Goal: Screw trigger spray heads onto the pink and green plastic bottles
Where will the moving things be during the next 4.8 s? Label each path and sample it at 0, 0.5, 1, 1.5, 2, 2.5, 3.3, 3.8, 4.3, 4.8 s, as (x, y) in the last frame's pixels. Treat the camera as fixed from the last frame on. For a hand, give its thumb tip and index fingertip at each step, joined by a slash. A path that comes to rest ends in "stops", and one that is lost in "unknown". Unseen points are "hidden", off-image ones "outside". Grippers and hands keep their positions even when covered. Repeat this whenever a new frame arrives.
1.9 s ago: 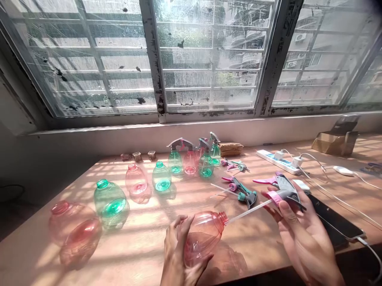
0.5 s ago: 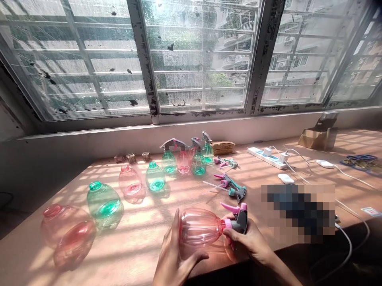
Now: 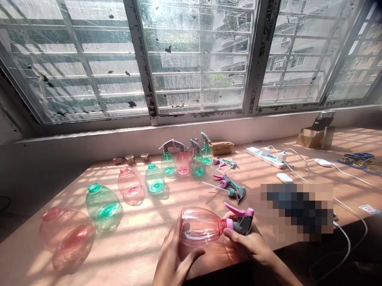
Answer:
left hand: (194, 243)/(183, 214) (190, 243)/(177, 213) (184, 240)/(175, 213) (187, 238)/(176, 212) (188, 237)/(178, 214) (188, 238)/(178, 218) (183, 236)/(179, 217) (183, 236)/(180, 220) (184, 236)/(181, 217) (185, 235)/(181, 215)
right hand: (225, 229)/(225, 224) (226, 227)/(225, 222) (224, 228)/(223, 225) (223, 223)/(221, 227) (221, 229)/(224, 234) (221, 232)/(221, 232) (220, 227)/(221, 233) (222, 226)/(222, 230) (223, 225)/(224, 240) (222, 225)/(224, 239)

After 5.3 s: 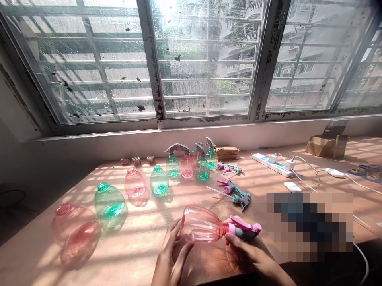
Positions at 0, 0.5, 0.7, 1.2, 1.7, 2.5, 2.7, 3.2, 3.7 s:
left hand: (187, 239)/(184, 219) (190, 241)/(185, 221) (190, 241)/(184, 223) (192, 243)/(185, 221) (193, 244)/(184, 219) (189, 239)/(185, 220) (192, 242)/(184, 219) stops

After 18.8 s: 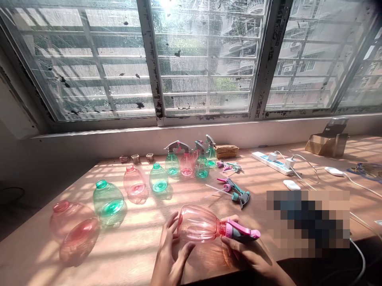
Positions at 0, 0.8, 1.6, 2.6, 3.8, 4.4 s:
left hand: (188, 238)/(183, 218) (187, 236)/(183, 220) (190, 240)/(185, 219) (186, 238)/(183, 219) (187, 237)/(184, 218) (186, 234)/(184, 226)
right hand: (224, 237)/(222, 233) (225, 234)/(223, 237) (227, 231)/(222, 228) (225, 238)/(225, 237) (226, 233)/(226, 243) (223, 241)/(220, 239)

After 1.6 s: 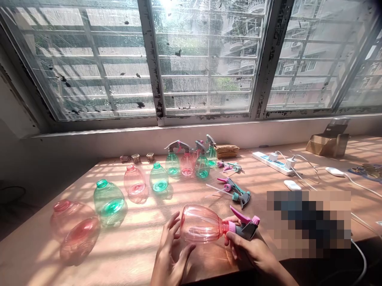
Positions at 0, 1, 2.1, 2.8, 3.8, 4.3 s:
translucent pink plastic bottle: (202, 224) (201, 223) (202, 224) (200, 225) (201, 227) (194, 225)
pink and grey trigger spray head: (245, 226) (243, 229) (244, 227) (241, 234) (236, 229) (233, 227)
left hand: (190, 239)/(185, 219) (187, 238)/(183, 219) (187, 237)/(184, 218) (187, 234)/(184, 226) (191, 239)/(186, 220) (181, 232)/(177, 217)
right hand: (228, 231)/(222, 228) (225, 238)/(225, 237) (226, 233)/(226, 243) (223, 241)/(220, 239) unknown

